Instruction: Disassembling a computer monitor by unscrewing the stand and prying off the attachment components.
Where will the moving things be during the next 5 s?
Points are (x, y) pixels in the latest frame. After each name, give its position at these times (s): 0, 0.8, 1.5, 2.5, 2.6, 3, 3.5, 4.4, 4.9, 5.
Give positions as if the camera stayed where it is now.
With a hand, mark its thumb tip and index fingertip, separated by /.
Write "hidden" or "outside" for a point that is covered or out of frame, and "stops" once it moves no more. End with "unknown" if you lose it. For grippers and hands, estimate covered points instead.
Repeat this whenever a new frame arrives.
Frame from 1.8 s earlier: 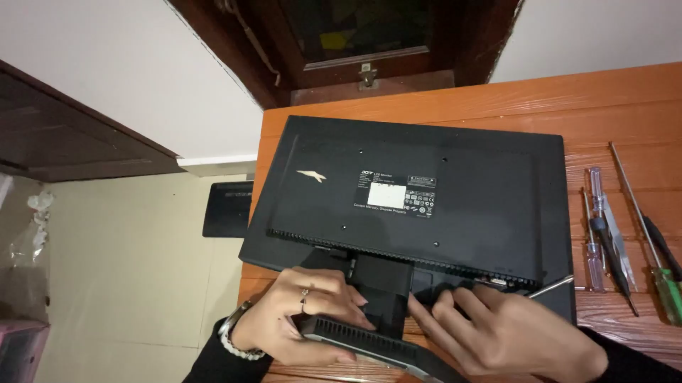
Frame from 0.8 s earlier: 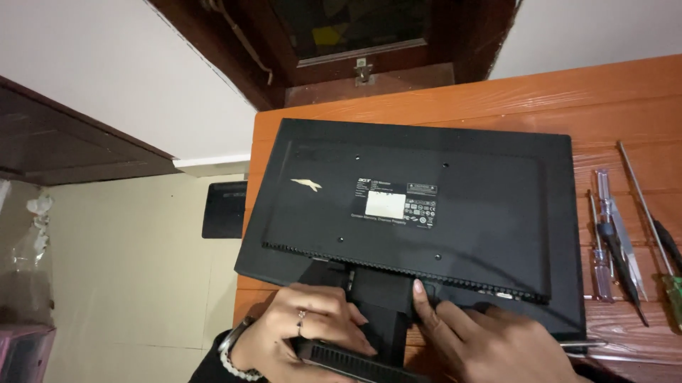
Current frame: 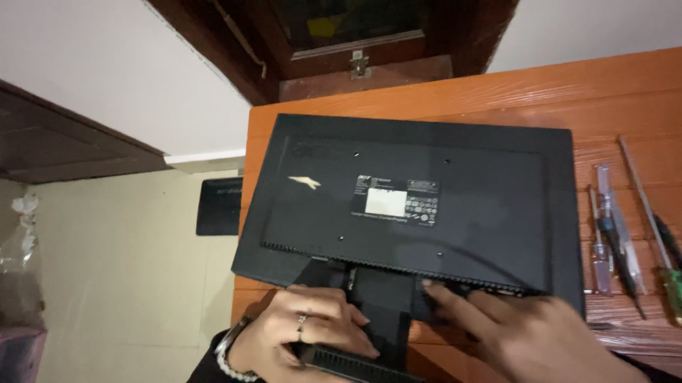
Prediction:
black Acer monitor with stand: (407, 213) (426, 219) (420, 222) (409, 226) (410, 225) (408, 228) (414, 229) (416, 229) stops
black-handled screwdriver: (588, 327) outside (673, 243) stops
screwdriver with clear purple handle: (598, 245) (598, 245) (592, 252) (599, 361) (571, 350) (487, 319) (490, 318) (468, 321) (468, 329) (468, 331)
left hand: (350, 371)/(367, 351) (326, 377)/(374, 355) outside/(370, 356) outside/(367, 356) outside/(367, 356) outside/(368, 356) outside/(371, 357) outside/(370, 360) outside/(369, 358) outside/(366, 358)
right hand: (451, 347)/(427, 285) (678, 202)/outside (586, 267)/(585, 201) outside/(485, 329) outside/(480, 319) outside/(494, 327) outside/(501, 323) (482, 328)/(427, 296) (487, 339)/(434, 300) (470, 349)/(434, 305)

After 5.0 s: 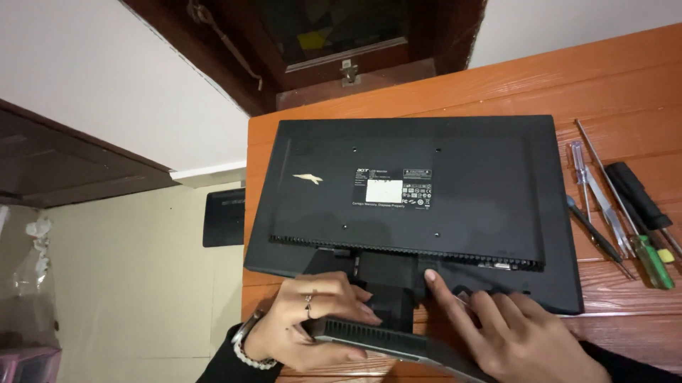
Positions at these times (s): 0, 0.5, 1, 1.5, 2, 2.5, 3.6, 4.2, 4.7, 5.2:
black Acer monitor with stand: (408, 203) (406, 201) (399, 214) (401, 218) (402, 221) (402, 225) (399, 234) (398, 240) (398, 238) (398, 254)
screwdriver with clear purple handle: (464, 300) (484, 309) (436, 278) (449, 305) (455, 330) hidden (461, 315) (564, 271) outside outside
small black plastic hinge cover: (428, 272) (428, 272) (428, 272) (427, 277) (429, 285) (429, 290) (436, 305) (477, 288) outside outside
left hand: (365, 359)/(372, 322) (364, 355)/(370, 322) (364, 362)/(370, 323) (364, 365)/(371, 325) (365, 367)/(369, 328) (366, 367)/(367, 327) (370, 375)/(368, 334) outside/(400, 351) outside/(399, 353) outside/(379, 357)
right hand: (468, 318)/(432, 280) (470, 342)/(467, 288) (434, 294)/(430, 268) (469, 289)/(441, 272) (454, 310)/(429, 288) (449, 330)/(430, 289) (456, 309)/(453, 295) (500, 268)/(521, 290) outside outside

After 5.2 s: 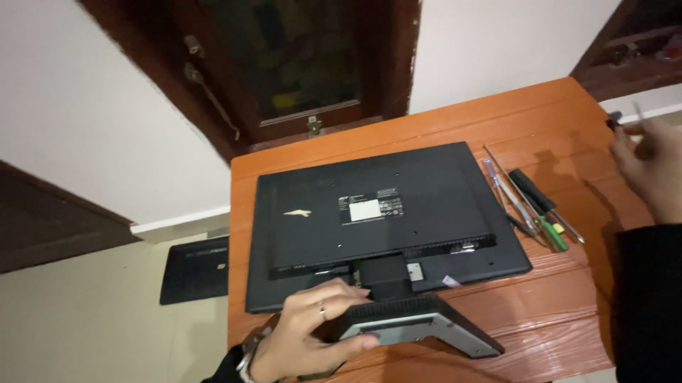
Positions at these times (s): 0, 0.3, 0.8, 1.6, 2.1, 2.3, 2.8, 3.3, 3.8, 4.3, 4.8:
black Acer monitor with stand: (378, 220) (382, 225) (385, 227) (387, 227) (382, 227) (384, 232) (336, 248) (334, 239) (336, 236) (338, 239) (338, 257)
screwdriver with clear purple handle: (644, 126) (589, 145) (582, 150) hidden hidden hidden (424, 276) (427, 255) (423, 252) (448, 194) (447, 187)
small black plastic hinge cover: (615, 120) (577, 136) (556, 127) stops
left hand: (375, 340)/(371, 304) (378, 343)/(380, 312) (378, 353)/(385, 313) (388, 355)/(386, 328) (396, 354)/(394, 319) (397, 360)/(387, 327) (383, 364)/(381, 316) (394, 352)/(377, 296) (237, 246)/(235, 221) (260, 274)/(254, 266) (288, 318)/(258, 306)
right hand: (617, 136)/(619, 139) (579, 148)/(593, 155) (576, 153)/(569, 122) unknown

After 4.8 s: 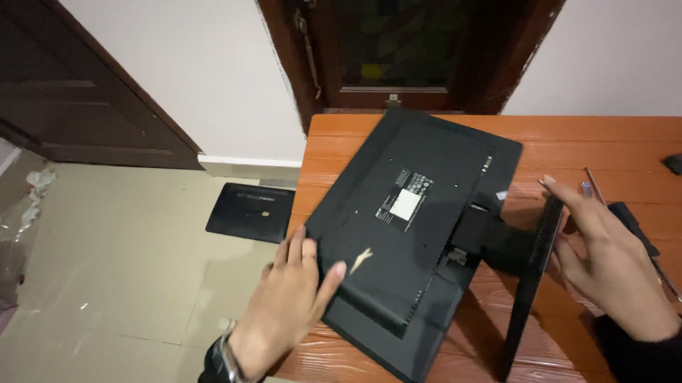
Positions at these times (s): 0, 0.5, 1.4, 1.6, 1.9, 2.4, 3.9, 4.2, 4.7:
black Acer monitor with stand: (410, 226) (420, 244) stops
screwdriver with clear purple handle: (548, 188) (575, 183) (570, 194) (570, 192) outside outside outside stops
small black plastic hinge cover: (452, 272) (452, 272) (506, 231) (518, 221) (537, 206) (520, 210) outside outside outside
left hand: (343, 268)/(314, 250) (449, 285)/(448, 263) (481, 291)/(468, 290) (484, 281)/(493, 282) (529, 240)/(518, 227) (493, 214)/(516, 217) (499, 209)/(508, 194) (481, 195)/(491, 186) (501, 219)/(501, 212)
right hand: (569, 241)/(548, 180) (567, 229)/(571, 178) (557, 243)/(570, 193) (564, 236)/(567, 189) (674, 210)/(674, 181) outside outside outside outside

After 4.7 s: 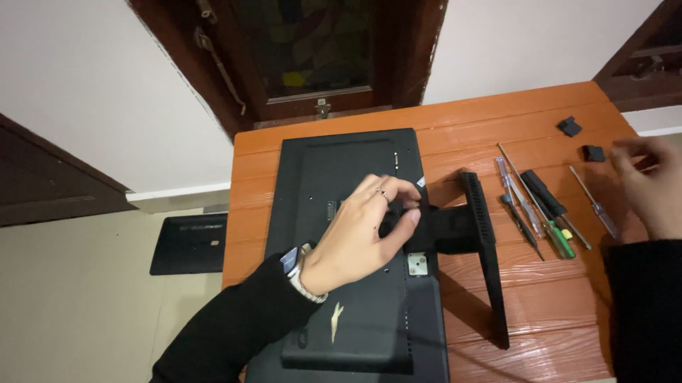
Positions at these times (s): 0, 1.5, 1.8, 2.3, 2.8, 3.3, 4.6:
black-handled screwdriver: (554, 206) (523, 195) (439, 226) (426, 233) (411, 237) (423, 209) (399, 226)
left hand: (416, 211)/(416, 203) (394, 225)/(425, 201) (398, 217)/(426, 200) (400, 221)/(425, 200) (402, 225)/(427, 200) (384, 236)/(429, 203) (393, 246)/(433, 201)
right hand: (614, 151)/(614, 147) (521, 199)/(514, 193) (454, 243)/(453, 225) (434, 259)/(427, 236) (416, 265)/(425, 243) (408, 246)/(410, 228) (433, 258)/(439, 259)

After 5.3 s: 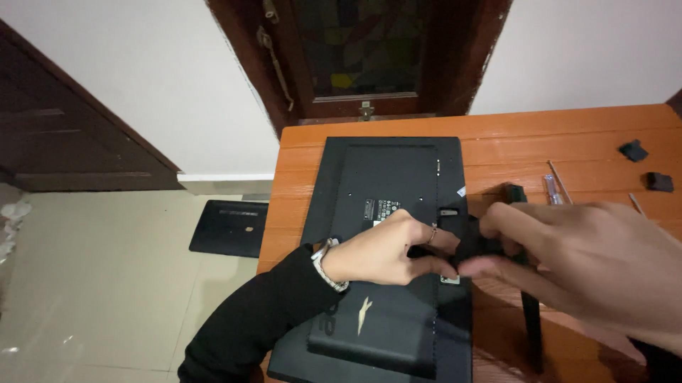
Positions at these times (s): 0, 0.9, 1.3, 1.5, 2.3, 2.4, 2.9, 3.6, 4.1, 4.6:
black-handled screwdriver: (475, 243) (471, 252) (471, 256) (460, 256) (472, 258) (476, 251) (461, 260) (462, 254) (460, 261) (459, 261)
left hand: (458, 276)/(456, 267) (456, 271)/(469, 249) (457, 277)/(466, 249) (459, 276)/(465, 251) (461, 273)/(458, 258) (461, 276)/(463, 254) (456, 274)/(478, 232) (459, 281)/(452, 256) (454, 272)/(465, 250) (458, 288)/(466, 252)
right hand: (475, 268)/(514, 243) (506, 253)/(463, 242) (493, 277)/(454, 243) (478, 279)/(457, 252) (484, 279)/(448, 245) (477, 283)/(456, 235) (501, 246)/(459, 250) (474, 271)/(452, 239) (520, 252)/(458, 255) (483, 269)/(455, 245)

